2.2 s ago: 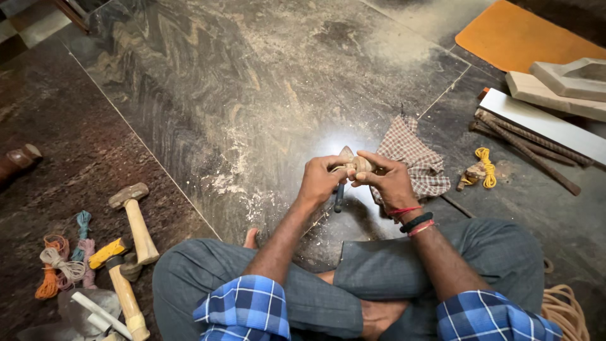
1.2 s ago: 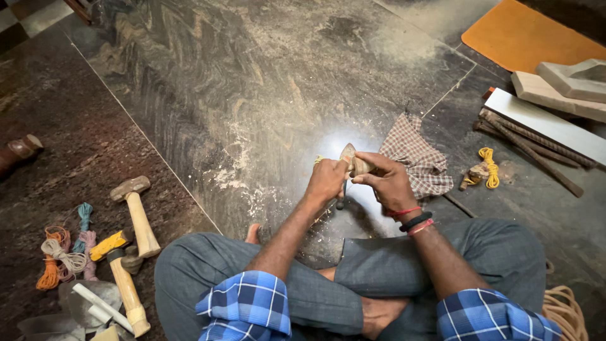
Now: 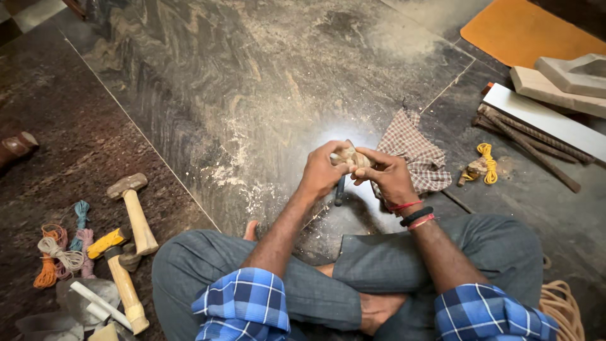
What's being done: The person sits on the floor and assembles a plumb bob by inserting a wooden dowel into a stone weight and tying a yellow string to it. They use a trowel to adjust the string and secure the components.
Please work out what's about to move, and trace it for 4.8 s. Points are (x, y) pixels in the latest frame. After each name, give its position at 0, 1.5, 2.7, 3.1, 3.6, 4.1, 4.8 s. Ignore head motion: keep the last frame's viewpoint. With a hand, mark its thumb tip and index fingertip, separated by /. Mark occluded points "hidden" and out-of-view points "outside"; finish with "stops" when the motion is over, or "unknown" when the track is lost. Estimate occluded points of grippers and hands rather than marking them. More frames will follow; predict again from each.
left hand: (352, 165)/(348, 162) (352, 164)/(350, 163) (353, 164)/(346, 179) (354, 165)/(349, 172) (347, 155)/(350, 170) (349, 156)/(346, 159) (347, 158)/(347, 160)

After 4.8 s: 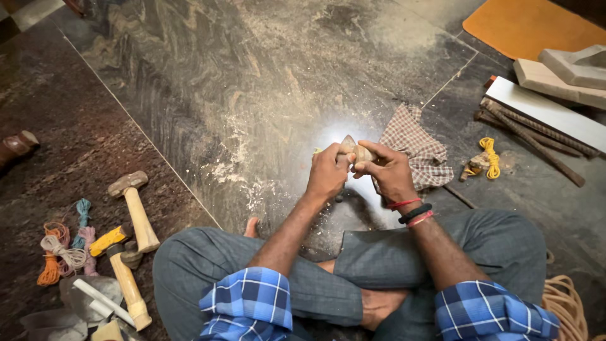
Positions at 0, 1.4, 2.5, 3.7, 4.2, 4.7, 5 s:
conical plumb bob weight: (361, 155) (365, 152) (381, 142) (373, 169) (379, 164) stops
left hand: (347, 153)/(346, 156) (351, 150)/(351, 152) (329, 140)/(346, 150) (355, 159)/(359, 148) (356, 153)/(359, 151) (357, 155)/(358, 158) (356, 154)/(357, 156)
right hand: (360, 164)/(358, 144) (361, 162)/(361, 140) (371, 151)/(380, 130) (367, 156)/(362, 153) (373, 153)/(369, 148) (369, 158)/(367, 150) (373, 153)/(371, 147)

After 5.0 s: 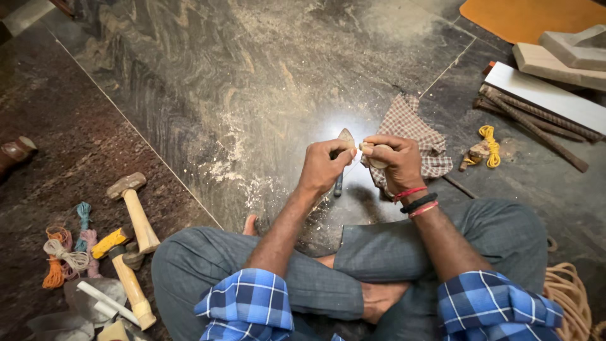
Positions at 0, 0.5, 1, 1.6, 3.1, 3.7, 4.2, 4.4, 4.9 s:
conical plumb bob weight: (376, 159) (374, 163) (372, 166) (366, 160) (372, 165) (370, 165) (369, 167) (367, 168) (369, 159)
left hand: (352, 150)/(353, 153) (350, 155)/(348, 158) (350, 156)/(349, 162) (350, 158)/(355, 153) (350, 152)/(352, 153) (349, 153)/(350, 152) (348, 155)/(349, 155) (348, 155)/(347, 156) (343, 145)/(349, 140)
right hand: (369, 149)/(368, 143) (362, 158)/(361, 151) (362, 159)/(359, 153) (351, 160)/(352, 150) (366, 154)/(362, 148) (364, 154)/(361, 148) (362, 157)/(360, 151) (360, 159)/(358, 153) (374, 141)/(365, 143)

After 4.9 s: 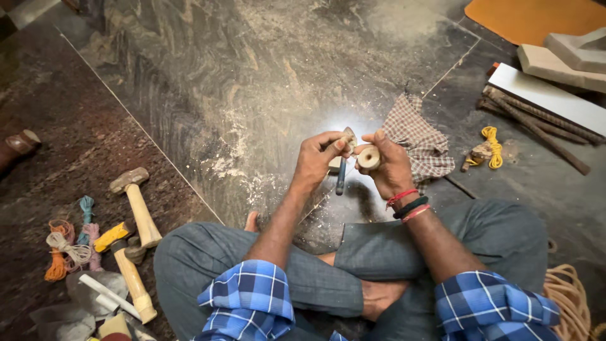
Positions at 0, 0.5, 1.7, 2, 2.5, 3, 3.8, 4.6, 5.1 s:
conical plumb bob weight: (369, 157) (368, 144) (362, 145) (362, 146) (362, 147) stops
left hand: (344, 142)/(349, 137) (337, 140)/(344, 133) (350, 146)/(350, 141) (351, 149)/(352, 141) (348, 146)/(348, 145) (352, 147)/(347, 143) (349, 147)/(346, 151) (348, 145)/(343, 153) (348, 146)/(344, 147)
right hand: (375, 139)/(365, 141) (367, 158)/(371, 129) (360, 158)/(360, 133) (360, 158)/(359, 133) (358, 159)/(358, 134) stops

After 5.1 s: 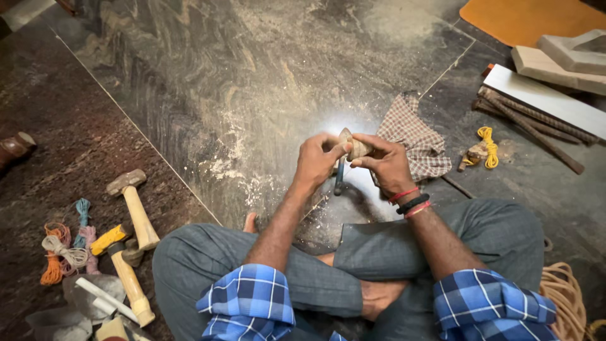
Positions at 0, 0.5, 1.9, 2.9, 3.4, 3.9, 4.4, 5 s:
conical plumb bob weight: (358, 149) (358, 146) (357, 156) (355, 161) (354, 159) (354, 159) (357, 164) (376, 149)
left hand: (348, 146)/(344, 147) (349, 146)/(344, 136) (345, 136)/(349, 164) (353, 140)/(350, 158) (346, 141)/(341, 157) (348, 140)/(348, 157) (353, 150)/(346, 164) (307, 124)/(316, 136)
right hand: (356, 162)/(354, 137) (357, 160)/(357, 135) (347, 156)/(352, 144) (362, 146)/(358, 161) (357, 142)/(356, 159) (359, 143)/(357, 160) (361, 143)/(356, 162) (381, 133)/(368, 151)

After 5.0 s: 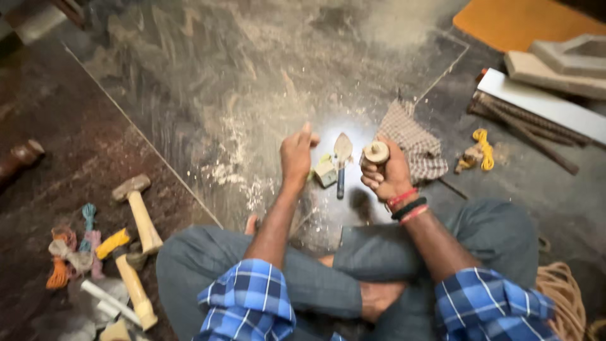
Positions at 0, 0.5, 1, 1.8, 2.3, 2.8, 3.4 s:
conical plumb bob weight: (376, 152) (372, 154) (372, 152) (345, 167) (318, 158) (323, 149) (321, 156)
yellow-green string bundle: (324, 161) (324, 161) (324, 161) (334, 20) (327, 1) outside outside
small square plumb line block: (326, 173) (326, 173) (326, 173) (369, 182) (336, 170) (333, 169) (329, 168)
brown checkered cloth: (411, 142) (411, 142) (411, 142) (411, 142) (387, 165) (325, 105) (494, 50)
left hand: (307, 129)/(317, 140) (348, 144)/(348, 145) (323, 175)/(317, 171) (304, 32)/(303, 21) (298, 26)/(301, 1) (296, 19)/(298, 1) outside
right hand: (380, 137)/(368, 155) (377, 137)/(362, 153) (379, 136)/(363, 153) (357, 150)/(342, 144) (389, 161)/(389, 153) (361, 101)/(350, 100) (497, 106)/(502, 92)

